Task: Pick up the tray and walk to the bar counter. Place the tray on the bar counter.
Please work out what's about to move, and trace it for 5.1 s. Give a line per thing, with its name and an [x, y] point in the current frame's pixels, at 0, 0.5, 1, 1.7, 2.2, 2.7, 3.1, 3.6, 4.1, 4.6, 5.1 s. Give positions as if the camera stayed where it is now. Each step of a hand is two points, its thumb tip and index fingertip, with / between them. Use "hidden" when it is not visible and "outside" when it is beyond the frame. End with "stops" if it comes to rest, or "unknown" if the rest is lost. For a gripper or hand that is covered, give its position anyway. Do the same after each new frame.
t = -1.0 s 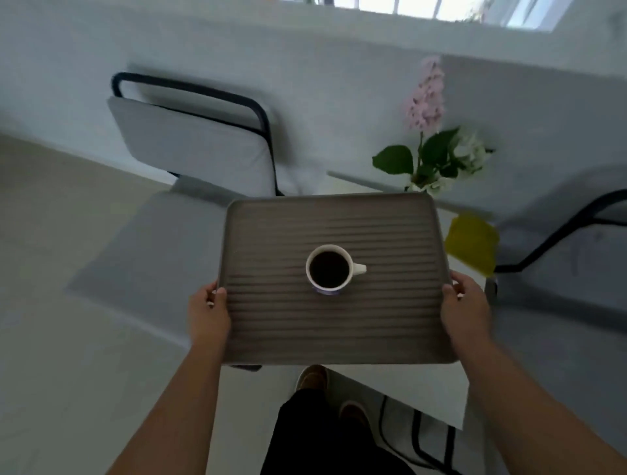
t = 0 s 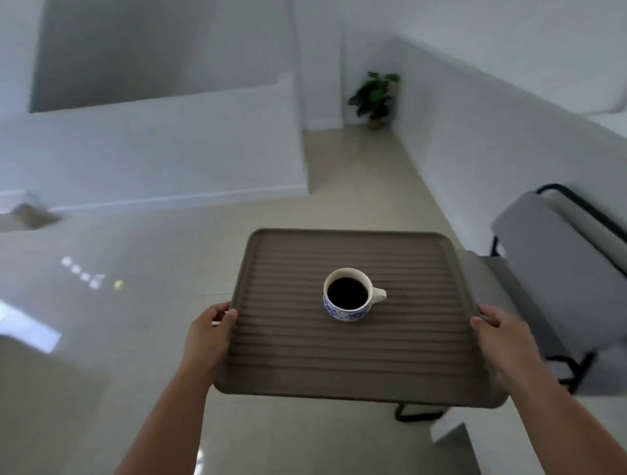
gray ribbed tray: [355, 315] [186, 309] [66, 326] outside outside outside outside outside outside outside outside
blue and white coffee cup: [348, 295] [163, 291] [23, 314] outside outside outside outside outside outside outside outside
left hand: [232, 310]/[237, 304] [29, 370]/[39, 360] outside outside outside outside outside outside outside outside outside
right hand: [472, 318]/[474, 307] [277, 267]/[283, 263] [146, 258]/[150, 259] [10, 235]/[8, 229] outside outside outside outside outside outside outside

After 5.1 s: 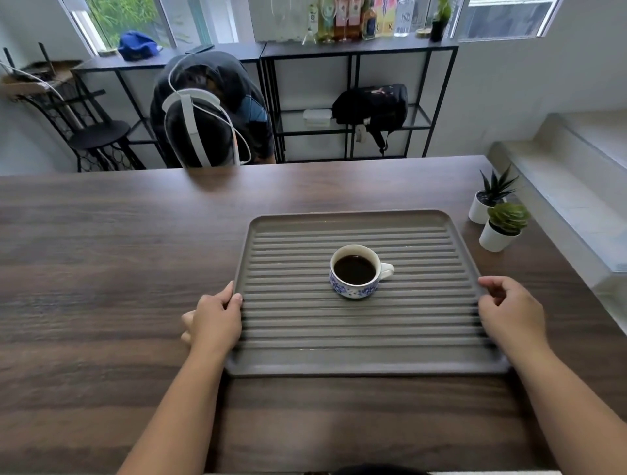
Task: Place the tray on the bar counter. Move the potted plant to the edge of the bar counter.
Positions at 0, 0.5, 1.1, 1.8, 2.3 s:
gray ribbed tray: [360, 290] [347, 281] stops
spiky dark succulent in white pot: [489, 198] [489, 198] [489, 198] [496, 193] [460, 146]
green rosette succulent in white pot: [503, 226] [503, 226] [503, 226] [541, 220] [509, 160]
left hand: [235, 290]/[234, 277] [302, 256]/[289, 232] [478, 220]/[463, 198] [505, 216]/[485, 191] [470, 163]/[453, 152]
right hand: [486, 298]/[476, 282] [488, 293]/[493, 279] [487, 238]/[531, 219] [519, 231]/[545, 218] [495, 171]/[507, 160]

